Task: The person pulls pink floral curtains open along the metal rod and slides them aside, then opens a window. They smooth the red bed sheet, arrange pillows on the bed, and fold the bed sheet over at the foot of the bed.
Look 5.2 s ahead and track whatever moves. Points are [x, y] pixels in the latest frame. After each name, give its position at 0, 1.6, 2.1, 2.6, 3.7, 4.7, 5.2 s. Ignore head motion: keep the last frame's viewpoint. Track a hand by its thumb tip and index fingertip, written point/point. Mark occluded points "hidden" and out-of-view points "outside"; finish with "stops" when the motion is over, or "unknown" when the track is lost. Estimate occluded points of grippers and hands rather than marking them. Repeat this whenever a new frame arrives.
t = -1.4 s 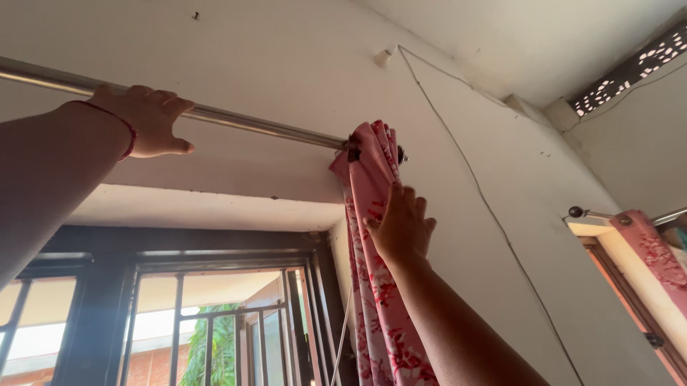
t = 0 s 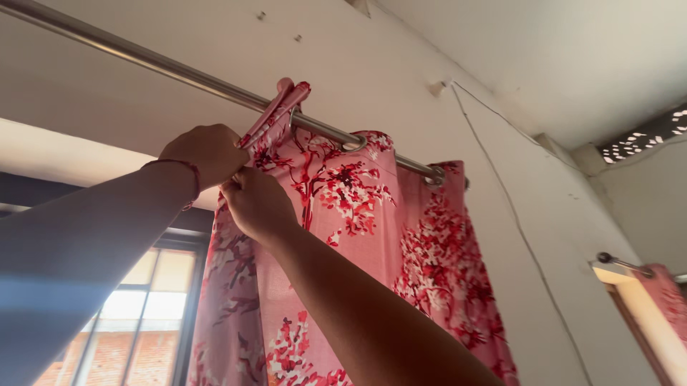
pink floral curtain: [360, 252] [154, 229] [156, 257] [182, 240] [90, 343] outside outside
left hand: [247, 157]/[231, 167] outside unknown
right hand: [215, 171]/[221, 179] [173, 110]/[219, 146] [108, 128]/[142, 154] [248, 164]/[258, 160] [90, 281]/[84, 243] outside unknown

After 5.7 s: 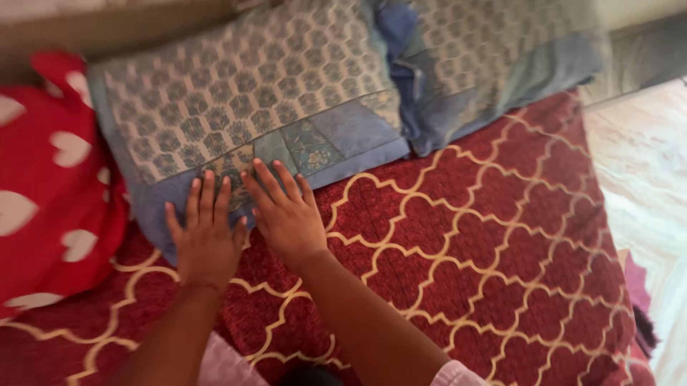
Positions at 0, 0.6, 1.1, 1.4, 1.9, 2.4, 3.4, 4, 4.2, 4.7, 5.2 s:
left hand: [242, 218]/[224, 182] [266, 255]/[259, 229] [253, 235]/[248, 208] [256, 218]/[250, 191] [259, 246]/[254, 217] [260, 251]/[247, 220] [270, 257]/[257, 232] outside/[278, 375] outside unknown
right hand: [262, 213]/[251, 177] [284, 247]/[278, 228] [284, 254]/[275, 224] [287, 244]/[278, 214] [286, 239]/[279, 207] [276, 230]/[268, 201] [274, 255]/[272, 228] outside/[305, 366] outside unknown

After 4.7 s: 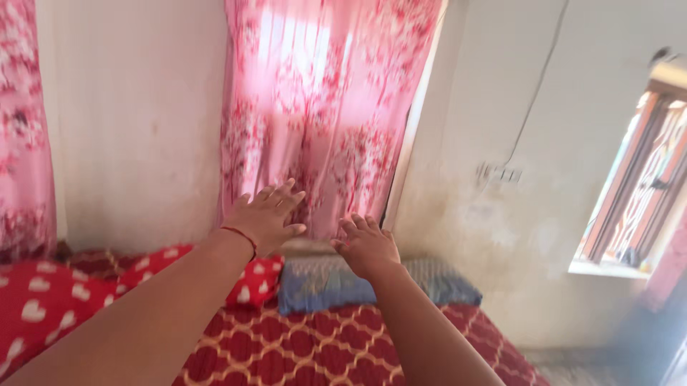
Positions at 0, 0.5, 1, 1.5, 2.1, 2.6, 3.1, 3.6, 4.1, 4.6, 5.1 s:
left hand: [302, 229]/[301, 190] [314, 120]/[313, 71] outside [317, 63]/[317, 1] [317, 193]/[289, 184] [329, 303]/[323, 294] outside/[359, 382] [362, 375]/[366, 358] [359, 383]/[364, 362] [361, 382]/[366, 361] [363, 369]/[366, 353]
right hand: [334, 245]/[343, 220] [356, 116]/[371, 82] outside [417, 44]/outside [399, 141]/[419, 148] [395, 274]/[408, 277] [394, 385]/[400, 382] [382, 372]/[385, 358] [380, 377]/[383, 360] [382, 376]/[384, 358] outside

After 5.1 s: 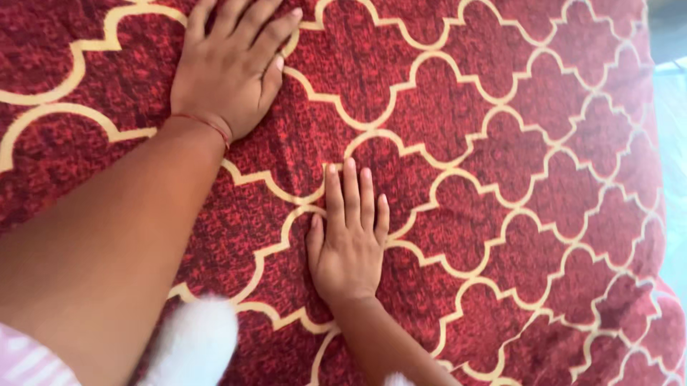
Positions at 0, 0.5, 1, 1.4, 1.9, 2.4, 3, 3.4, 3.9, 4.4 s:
red lattice-patterned bed sheet: [311, 150] [311, 150] [311, 150] [311, 150] [311, 150] [311, 150] [311, 150] outside outside outside
left hand: [278, 62]/[289, 17] [277, 53]/[281, 31] unknown
right hand: [319, 214]/[335, 165] [322, 209]/[338, 161] [327, 191]/[342, 146] [316, 237]/[342, 199] outside outside outside outside outside outside

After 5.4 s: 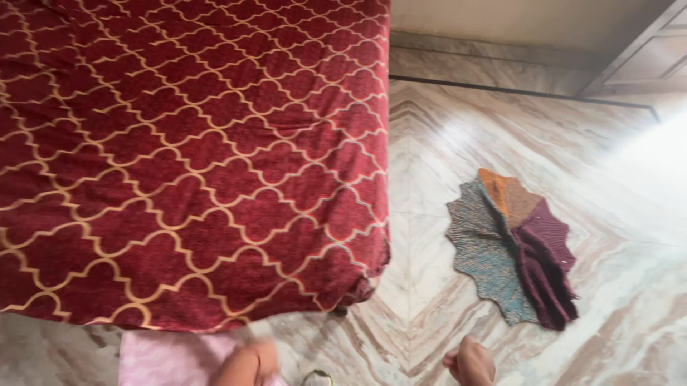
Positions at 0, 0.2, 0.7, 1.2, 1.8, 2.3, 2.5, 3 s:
left hand: [281, 356]/[276, 355] [335, 355]/[328, 351] [515, 197]/[530, 184] [672, 175]/outside outside outside outside outside
right hand: [466, 335]/[451, 346] [468, 334]/[464, 345] [519, 233]/[508, 212] outside outside outside outside outside

